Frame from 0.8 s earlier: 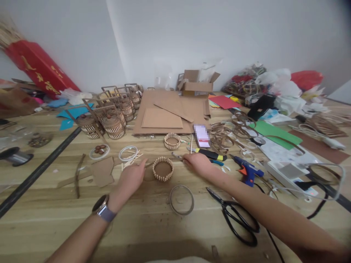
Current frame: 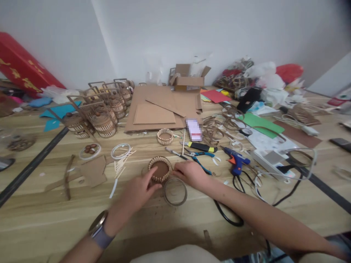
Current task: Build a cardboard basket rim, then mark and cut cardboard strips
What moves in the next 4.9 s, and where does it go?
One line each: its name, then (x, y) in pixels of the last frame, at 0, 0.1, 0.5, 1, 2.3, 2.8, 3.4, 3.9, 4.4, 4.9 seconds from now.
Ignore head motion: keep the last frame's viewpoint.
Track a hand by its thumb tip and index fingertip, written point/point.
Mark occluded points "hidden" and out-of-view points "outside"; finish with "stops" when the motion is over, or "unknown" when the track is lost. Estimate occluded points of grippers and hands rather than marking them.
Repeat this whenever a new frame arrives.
small round stick-and-cardboard basket: (160, 169) (158, 170) (158, 169) (153, 162) (153, 165) stops
brown cardboard strip: (160, 157) (163, 152) (231, 133) hidden hidden hidden hidden hidden hidden hidden
long brown cardboard strip: hidden hidden hidden hidden (183, 182) (169, 158) (172, 168) (164, 179) (171, 212) (163, 213)
left hand: (155, 184)/(155, 170) (154, 183)/(154, 168) (158, 184)/(161, 174) (149, 174)/(153, 171) (174, 186)/(176, 192) (156, 192)/(160, 199) (150, 202)/(161, 205) (138, 190)/(143, 194) (136, 221)/(148, 223) (138, 233)/(150, 223)
right hand: (172, 171)/(177, 175) (177, 165)/(183, 170) (241, 124)/(228, 137) (221, 124)/(219, 128) (191, 184)/(194, 186) (209, 148)/(206, 145) (195, 152)/(192, 149) (187, 172)/(190, 177) (194, 207)/(203, 212) (182, 210)/(180, 202)

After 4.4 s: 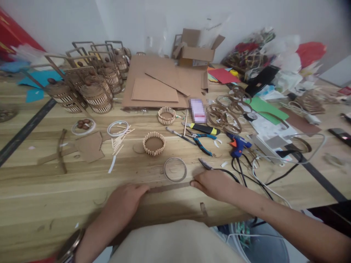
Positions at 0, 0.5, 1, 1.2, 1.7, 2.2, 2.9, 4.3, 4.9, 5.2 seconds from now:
thin roll of double-sided tape: (175, 169) (174, 169) (159, 168) (154, 170) (153, 177) (153, 174) (166, 165) (174, 193) (170, 195) (170, 195)
long brown cardboard strip: (170, 187) (163, 187) (157, 188) (174, 182) (192, 177) (187, 168) (190, 171) (160, 186) (154, 190) (154, 191)
left hand: (137, 193)/(148, 195) (139, 204)/(150, 195) (150, 202)/(153, 196) (149, 198)/(152, 196) (141, 190)/(143, 178) (142, 192)/(144, 181) (148, 200)/(148, 192) (154, 216)/(154, 200) stops
right hand: (192, 183)/(200, 187) (181, 185)/(179, 179) (161, 181)/(162, 182) (155, 183)/(157, 185) (160, 189)/(159, 194) (160, 186)/(157, 190) (163, 175)/(157, 177) (158, 183)/(162, 187) (155, 184)/(157, 188) (155, 183)/(157, 188)

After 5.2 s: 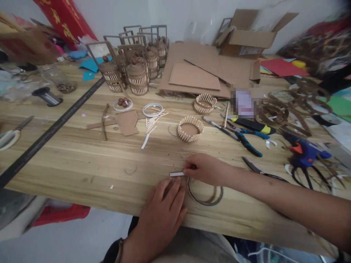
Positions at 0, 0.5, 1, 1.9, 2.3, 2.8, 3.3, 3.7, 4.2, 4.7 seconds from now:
thin roll of double-sided tape: (206, 188) (205, 188) (205, 188) (207, 196) (217, 205) (233, 220) (208, 199) (207, 199) (204, 196) (204, 198)
long brown cardboard strip: (185, 178) (186, 178) (186, 178) (233, 167) (187, 180) (186, 175) (177, 182) (185, 183) stops
left hand: (185, 205)/(184, 188) (180, 204)/(182, 192) (186, 203)/(182, 183) (180, 179)/(179, 184) (181, 178)/(178, 183) (168, 182)/(170, 181) (166, 185)/(165, 190) (179, 180)/(180, 187) (179, 179)/(177, 187) (170, 189)/(174, 183)
right hand: (186, 171)/(188, 177) (187, 171)/(187, 177) (186, 171)/(186, 175) (190, 179)/(189, 183) (192, 190)/(191, 196) (202, 189)/(206, 195) (187, 182)/(190, 188) (187, 183)/(188, 188) (186, 181)/(189, 184) (185, 179)/(191, 182)

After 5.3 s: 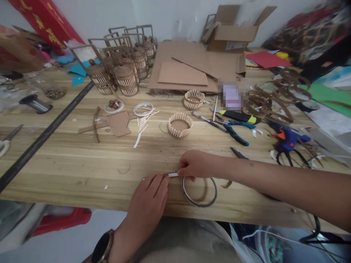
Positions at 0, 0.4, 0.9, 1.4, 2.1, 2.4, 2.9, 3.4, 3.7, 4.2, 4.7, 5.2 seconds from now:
thin roll of double-sided tape: (199, 188) (199, 189) (200, 187) (199, 188) (201, 193) (197, 198) (194, 176) (214, 196) (211, 141) (222, 154) (228, 146) hidden
long brown cardboard strip: (173, 175) (175, 176) (176, 175) (175, 175) (179, 176) (179, 176) (175, 171) (166, 149) (185, 173) (188, 170) (186, 166) (178, 173)
left hand: (165, 187)/(168, 177) (166, 187)/(170, 175) (164, 187)/(169, 176) (165, 184)/(170, 176) (173, 176)/(178, 184) (176, 177)/(175, 186) (170, 172)/(166, 178) (155, 158)/(152, 166) (174, 174)/(174, 181) (159, 171)/(170, 170) (166, 179)/(169, 183) (173, 177)/(179, 175)
right hand: (181, 173)/(187, 179) (183, 173)/(186, 182) (184, 171)/(191, 179) (181, 175)/(186, 180) (184, 176)/(183, 180) (186, 175)/(183, 182) (184, 173)/(169, 165) (196, 211)/(184, 209) (199, 158)/(195, 159) (215, 164)/(222, 171) (219, 156)/(212, 151) (190, 175)/(180, 173)

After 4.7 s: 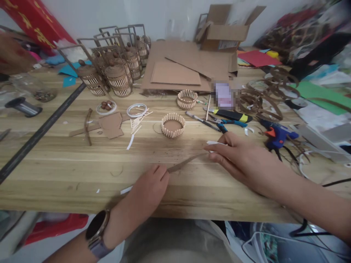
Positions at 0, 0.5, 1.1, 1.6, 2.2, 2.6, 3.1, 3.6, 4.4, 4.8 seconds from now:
thin roll of double-sided tape: (218, 145) hidden hidden (210, 185) (204, 186) (203, 187) (204, 189) (204, 188) (203, 177) (202, 170)
long brown cardboard strip: (178, 166) (170, 173) (180, 166) (171, 173) (168, 178) (168, 177) (168, 177) (168, 177) (179, 171) (179, 160)
left hand: (159, 180)/(163, 184) (166, 178)/(172, 176) (168, 181)/(171, 174) (168, 188)/(171, 178) (164, 191)/(166, 179) (165, 191)/(167, 179) (169, 198)/(170, 178) (167, 195)/(169, 178) (178, 174)/(179, 186) (171, 163)/(171, 176)
right hand: (209, 155)/(204, 151) (182, 176)/(172, 174) (197, 164)/(200, 169) (187, 168)/(191, 173) (186, 174)/(190, 179) (185, 175)/(189, 178) (188, 173)/(190, 180) (190, 173)/(191, 180) (187, 171)/(186, 174) (190, 181)/(181, 183)

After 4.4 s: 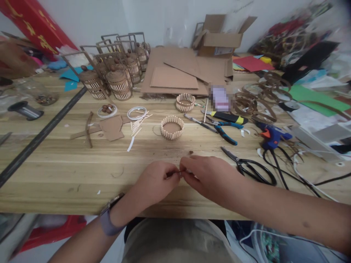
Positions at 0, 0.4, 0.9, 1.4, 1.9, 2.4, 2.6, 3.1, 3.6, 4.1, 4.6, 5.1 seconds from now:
small round stick-and-cardboard basket: (172, 127) (172, 127) (172, 127) (172, 127) (172, 127) (172, 127) (172, 127) (174, 128) (176, 128) (175, 127) (175, 127) (178, 123)
thin roll of double-sided tape: (201, 176) (201, 169) (212, 139) (201, 141) (222, 98) (217, 112) (210, 119) (202, 122) (199, 125) (195, 126) (197, 126) (225, 117)
long brown cardboard strip: (179, 172) (178, 160) (178, 160) (183, 165) (173, 113) (187, 123) (185, 125) (180, 120) (176, 136) (177, 137) (178, 137) (211, 124)
left hand: (178, 174)/(178, 186) (170, 163)/(171, 176) (170, 166)/(165, 181) (175, 164)/(175, 176) (145, 116)/(147, 121) (155, 130)/(157, 120) (163, 138)/(167, 124) (168, 137)/(170, 139) (173, 136)/(171, 139) (176, 136)/(172, 141) (176, 137)/(172, 140) (209, 134)/(209, 129)
right hand: (186, 171)/(185, 174) (190, 180)/(181, 182) (202, 152)/(201, 125) (194, 159)/(192, 165) (202, 111)/(201, 113) (199, 124)/(201, 127) (193, 131)/(196, 134) (188, 135)/(188, 137) (182, 140)/(184, 141) (183, 139)/(179, 142) (183, 138)/(182, 140) (216, 134)/(214, 138)

